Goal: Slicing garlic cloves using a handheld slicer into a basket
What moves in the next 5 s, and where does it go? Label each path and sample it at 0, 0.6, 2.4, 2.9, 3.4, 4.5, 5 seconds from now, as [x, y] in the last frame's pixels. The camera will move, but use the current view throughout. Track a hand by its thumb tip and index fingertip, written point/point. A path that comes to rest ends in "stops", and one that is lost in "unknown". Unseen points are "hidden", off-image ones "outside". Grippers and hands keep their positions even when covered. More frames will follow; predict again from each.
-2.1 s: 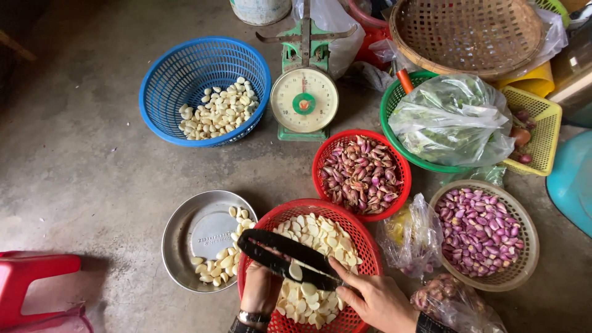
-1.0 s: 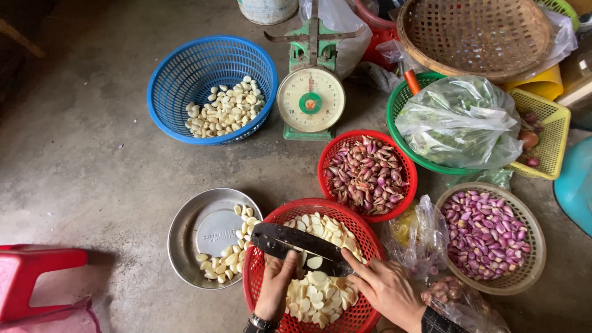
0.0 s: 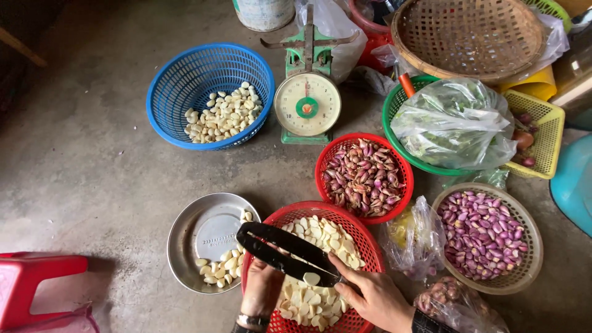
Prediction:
black handheld slicer: [289, 254] [301, 243] hidden hidden [348, 233] [287, 260] [292, 252]
peeled garlic clove: [281, 253] [307, 269] hidden [313, 253] hidden hidden hidden
peeled garlic clove: hidden hidden hidden hidden hidden [280, 258] [292, 264]
left hand: [279, 256]/[277, 245] [301, 270]/[301, 264] [292, 242]/[295, 246] [315, 258]/[316, 257] [210, 245]/[218, 244] [271, 266]/[272, 254] [291, 271]/[294, 263]
right hand: [338, 285]/[332, 253] [346, 279]/[342, 247] unknown

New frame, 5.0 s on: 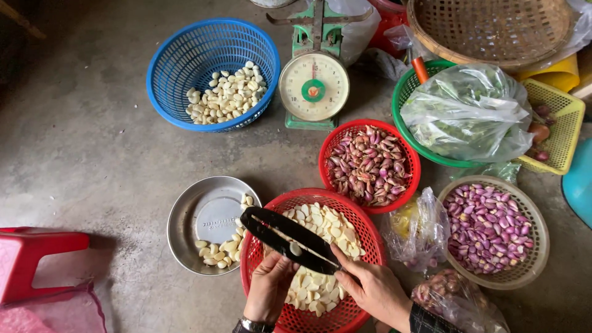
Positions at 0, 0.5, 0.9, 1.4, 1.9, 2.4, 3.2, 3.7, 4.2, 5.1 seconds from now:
black handheld slicer: [290, 240] [298, 235] [297, 236] [297, 242] [297, 244] [301, 242] [305, 231] [301, 236] [286, 250] [298, 245]
peeled garlic clove: [290, 252] [301, 258] [299, 259] hidden hidden hidden hidden hidden hidden hidden
peeled garlic clove: hidden hidden hidden hidden hidden hidden hidden [256, 246] [280, 248] hidden
left hand: [289, 259]/[292, 250] [292, 258]/[293, 257] [292, 259]/[293, 252] [279, 247]/[285, 241] [279, 244]/[282, 234] [289, 258]/[290, 254] [210, 234]/[208, 234] [248, 249]/[252, 237] [275, 251]/[275, 247] [264, 244]/[276, 231]
right hand: [338, 274]/[333, 244] [343, 273]/[338, 242] [343, 272]/[338, 242] [343, 274]/[339, 243] [344, 276]/[338, 245] [353, 269]/[351, 241] [350, 270]/[350, 241] [346, 273]/[340, 243] [334, 278]/[327, 246] [346, 276]/[336, 247]

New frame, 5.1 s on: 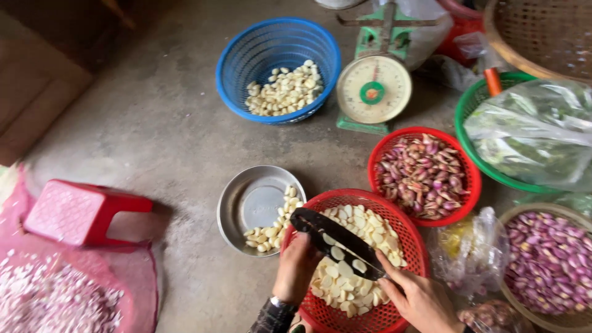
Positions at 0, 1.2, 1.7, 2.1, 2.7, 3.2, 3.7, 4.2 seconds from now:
black handheld slicer: [338, 243] [346, 246] [339, 248] [349, 234] [351, 234] [327, 239] [335, 237] [340, 237]
peeled garlic clove: hidden hidden hidden hidden [273, 210] [321, 236] [319, 228] hidden
left hand: [307, 236]/[320, 226] [318, 231]/[323, 228] [319, 242]/[323, 235] [300, 230]/[302, 238] [277, 217]/[274, 206] [314, 242]/[317, 233] [324, 246]/[324, 242] [324, 239]/[328, 230]
right hand: [384, 284]/[377, 253] [390, 279]/[384, 256] [387, 287]/[384, 254] [395, 279]/[397, 247] [392, 280]/[392, 249] [374, 280]/[371, 249] [381, 279]/[379, 248] [385, 279]/[382, 247]

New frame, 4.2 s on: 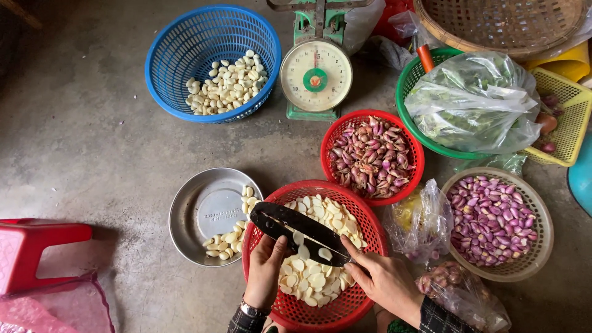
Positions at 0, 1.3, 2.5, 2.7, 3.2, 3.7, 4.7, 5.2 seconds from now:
black handheld slicer: [301, 233] [322, 221] [303, 228] [303, 229] [301, 229] [303, 221] [292, 230] [303, 222]
peeled garlic clove: hidden hidden hidden hidden hidden hidden [290, 230] [308, 247]
left hand: [284, 239]/[288, 228] [249, 191]/[247, 192] [278, 227]/[292, 222] [285, 235]/[294, 231] [284, 231]/[292, 230] [309, 246]/[313, 243] [285, 236]/[285, 229] [300, 246]/[299, 245]
right hand: [349, 266]/[343, 236] [368, 260]/[367, 230] [351, 263]/[346, 234] [350, 263]/[346, 233] [351, 263]/[348, 233] [358, 259]/[357, 234] [341, 263]/[335, 233] [349, 260]/[344, 232]

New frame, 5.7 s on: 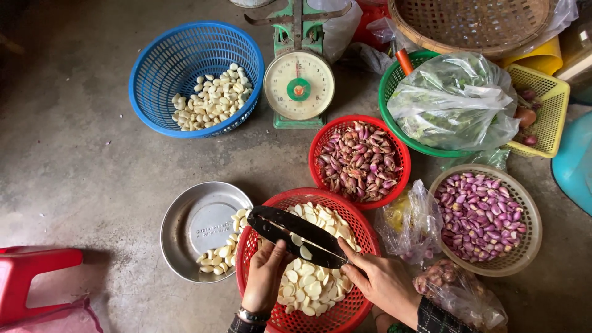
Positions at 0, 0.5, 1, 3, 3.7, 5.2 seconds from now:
black handheld slicer: [297, 236] [295, 242] [295, 243] [295, 238] [295, 241] [311, 217]
left hand: [277, 241]/[289, 233] [277, 243]/[282, 230] [282, 244]/[293, 236] [278, 243]/[287, 234] [277, 241]/[280, 236] [241, 212]/[244, 207]
right hand: [345, 268]/[339, 239] [346, 270]/[339, 241] [348, 270]/[341, 243] [343, 269]/[338, 240] [345, 271]/[339, 241] [356, 261]/[360, 242]

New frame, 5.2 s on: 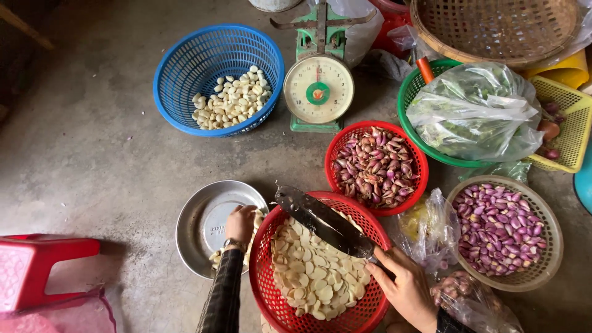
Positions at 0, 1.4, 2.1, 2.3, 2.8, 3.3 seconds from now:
black handheld slicer: [325, 221] [300, 249] [308, 239] [304, 246] [309, 246] [309, 244]
peeled garlic clove: hidden [289, 247] [306, 261] hidden hidden hidden
left hand: [254, 212]/[256, 207] [284, 252]/[285, 245] [300, 260]/[299, 254] [288, 250]/[290, 237] [287, 249]/[295, 244] [285, 246]/[288, 241]
right hand: [369, 268]/[374, 249] [349, 281]/[344, 248] [353, 275]/[350, 244] [352, 279]/[348, 248] [355, 276]/[351, 245] [357, 276]/[353, 245]

